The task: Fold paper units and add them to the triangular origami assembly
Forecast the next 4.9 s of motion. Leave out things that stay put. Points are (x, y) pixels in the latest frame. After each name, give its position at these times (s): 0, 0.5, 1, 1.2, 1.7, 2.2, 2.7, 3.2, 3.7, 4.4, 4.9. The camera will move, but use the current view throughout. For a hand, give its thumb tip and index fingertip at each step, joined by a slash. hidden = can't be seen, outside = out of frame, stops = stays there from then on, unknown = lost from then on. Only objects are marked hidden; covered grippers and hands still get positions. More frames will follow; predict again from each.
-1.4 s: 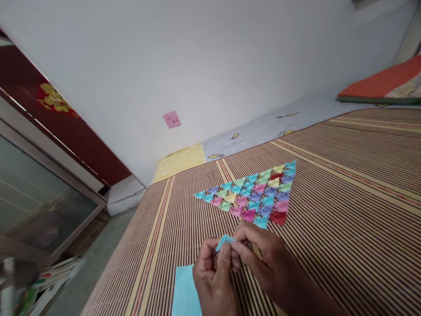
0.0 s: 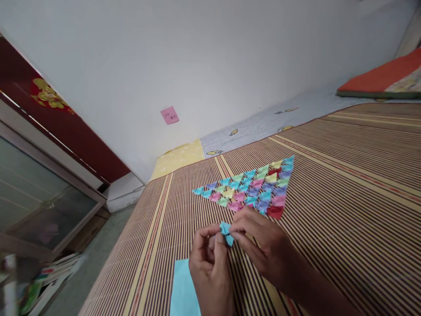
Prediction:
small blue folded paper unit: (227, 233) (226, 228) (226, 228) (226, 232) (227, 234) (227, 235) (227, 236) (220, 240) (226, 239) (216, 242) (271, 225)
left hand: (221, 231)/(220, 232) (212, 228)/(211, 221) (222, 227)/(216, 221) (219, 225)/(230, 230) (225, 228)/(231, 223) (220, 227)/(228, 222) (213, 225)/(224, 222) stops
right hand: (237, 228)/(231, 240) (241, 226)/(235, 232) (239, 227)/(235, 235) (241, 231)/(233, 239) (233, 228)/(229, 236) (233, 229)/(229, 237) (243, 226)/(230, 230) (219, 238)/(219, 234) (247, 220)/(241, 226) (215, 239)/(217, 234) (272, 216)/(269, 221)

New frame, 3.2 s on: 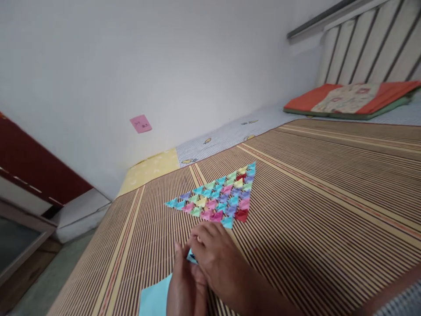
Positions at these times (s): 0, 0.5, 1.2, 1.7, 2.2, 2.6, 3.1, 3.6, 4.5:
small blue folded paper unit: (191, 256) (198, 254) (189, 259) (240, 230) stops
right hand: (189, 255)/(189, 251) (214, 232)/(207, 239) (186, 257)/(188, 250) (240, 222)/(238, 227) (241, 221)/(239, 226) (241, 220)/(239, 225) (241, 222)/(238, 224) (240, 221)/(238, 224) (243, 198)/(243, 200)

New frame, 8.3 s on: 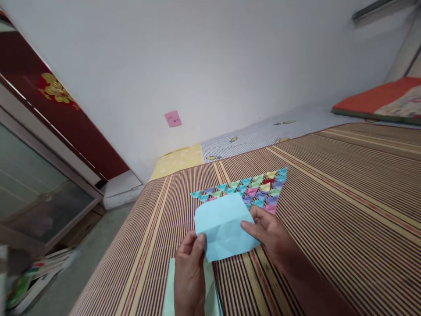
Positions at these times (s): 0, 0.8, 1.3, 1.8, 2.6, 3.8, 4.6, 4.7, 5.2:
light blue paper sheet: (226, 226) (231, 232) (214, 239) (205, 234) (227, 241) (230, 246) (232, 248) (235, 248) (243, 249)
left hand: (203, 231)/(205, 231) (206, 233)/(202, 243) (203, 234)/(202, 225) (213, 230)/(216, 231) (230, 235)/(226, 234) (232, 234)/(229, 229) (232, 234)/(234, 236) (224, 233)/(231, 242) (176, 236)/(183, 243)
right hand: (242, 221)/(249, 226) (247, 211)/(251, 213) (237, 219)/(237, 219) (227, 235)/(231, 245) (233, 226)/(245, 234) (242, 225)/(247, 233) (238, 226)/(251, 242) (238, 226)/(251, 241) (241, 222)/(253, 235)

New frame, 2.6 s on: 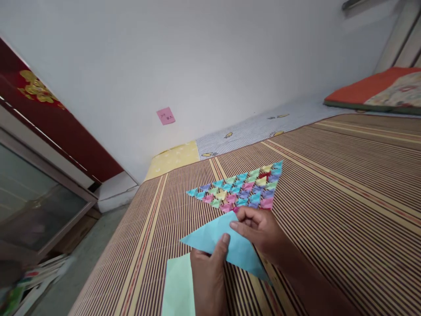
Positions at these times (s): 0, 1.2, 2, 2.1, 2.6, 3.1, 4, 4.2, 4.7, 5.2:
light blue paper sheet: (224, 239) (227, 243) (229, 246) (232, 245) (238, 246) (230, 244) (231, 245) (222, 241) (183, 241) (196, 239)
left hand: (227, 232)/(223, 232) (228, 231)/(225, 226) (228, 232)/(231, 232) (220, 231)/(227, 239) (170, 238)/(178, 244) (217, 230)/(224, 237) (230, 239)/(227, 235) (220, 235)/(216, 232) (186, 232)/(183, 238) (200, 234)/(193, 239)
right hand: (228, 223)/(241, 230) (237, 221)/(243, 230) (234, 223)/(248, 238) (234, 222)/(247, 237) (237, 218)/(250, 231) (235, 222)/(248, 236) (237, 212)/(246, 224) (241, 210)/(242, 225) (231, 257)/(240, 275) (215, 258)/(225, 279)

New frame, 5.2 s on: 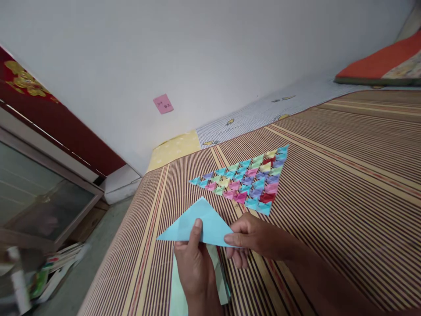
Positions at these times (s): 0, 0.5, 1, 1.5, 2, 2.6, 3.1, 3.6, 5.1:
light blue paper sheet: (201, 225) (205, 227) (210, 219) (215, 218) (215, 219) (216, 221) (217, 222) (221, 223) (221, 226)
left hand: (204, 220)/(197, 225) (203, 218)/(197, 217) (218, 217)/(213, 215) (223, 216)/(219, 215) (221, 216)/(215, 211) (231, 217)/(225, 217) (226, 218)/(223, 214) (228, 220)/(222, 215) (229, 218)/(230, 217)
right hand: (220, 243)/(230, 262) (230, 232)/(214, 224) (225, 215)/(242, 226) (229, 207)/(241, 219) (229, 206)/(241, 217) (231, 206)/(240, 219) (233, 206)/(244, 219) (234, 202)/(243, 215) (229, 207)/(243, 221)

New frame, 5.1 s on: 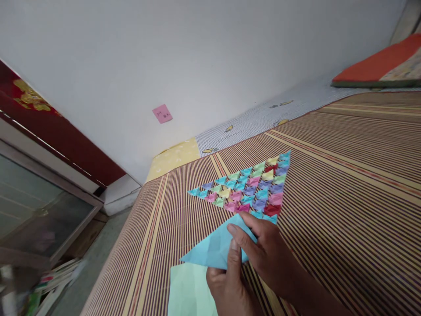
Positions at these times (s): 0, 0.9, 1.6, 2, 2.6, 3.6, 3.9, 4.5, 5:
light blue paper sheet: (222, 246) (217, 247) (217, 246) (219, 246) (218, 245) (213, 243) (211, 242) (223, 233) (228, 223)
left hand: (231, 236)/(232, 235) (228, 235)/(226, 233) (226, 238)/(222, 232) (227, 238)/(224, 232) (227, 238)/(225, 231) (224, 239)/(229, 247) (222, 235)/(227, 245) (241, 236)/(244, 236) (224, 235)/(232, 241)
right hand: (230, 225)/(246, 241) (236, 223)/(233, 218) (235, 222)/(240, 230) (238, 220)/(244, 231) (230, 229)/(242, 238) (228, 251)/(248, 264) (236, 232)/(257, 252) (238, 219)/(254, 237) (244, 212)/(257, 231)

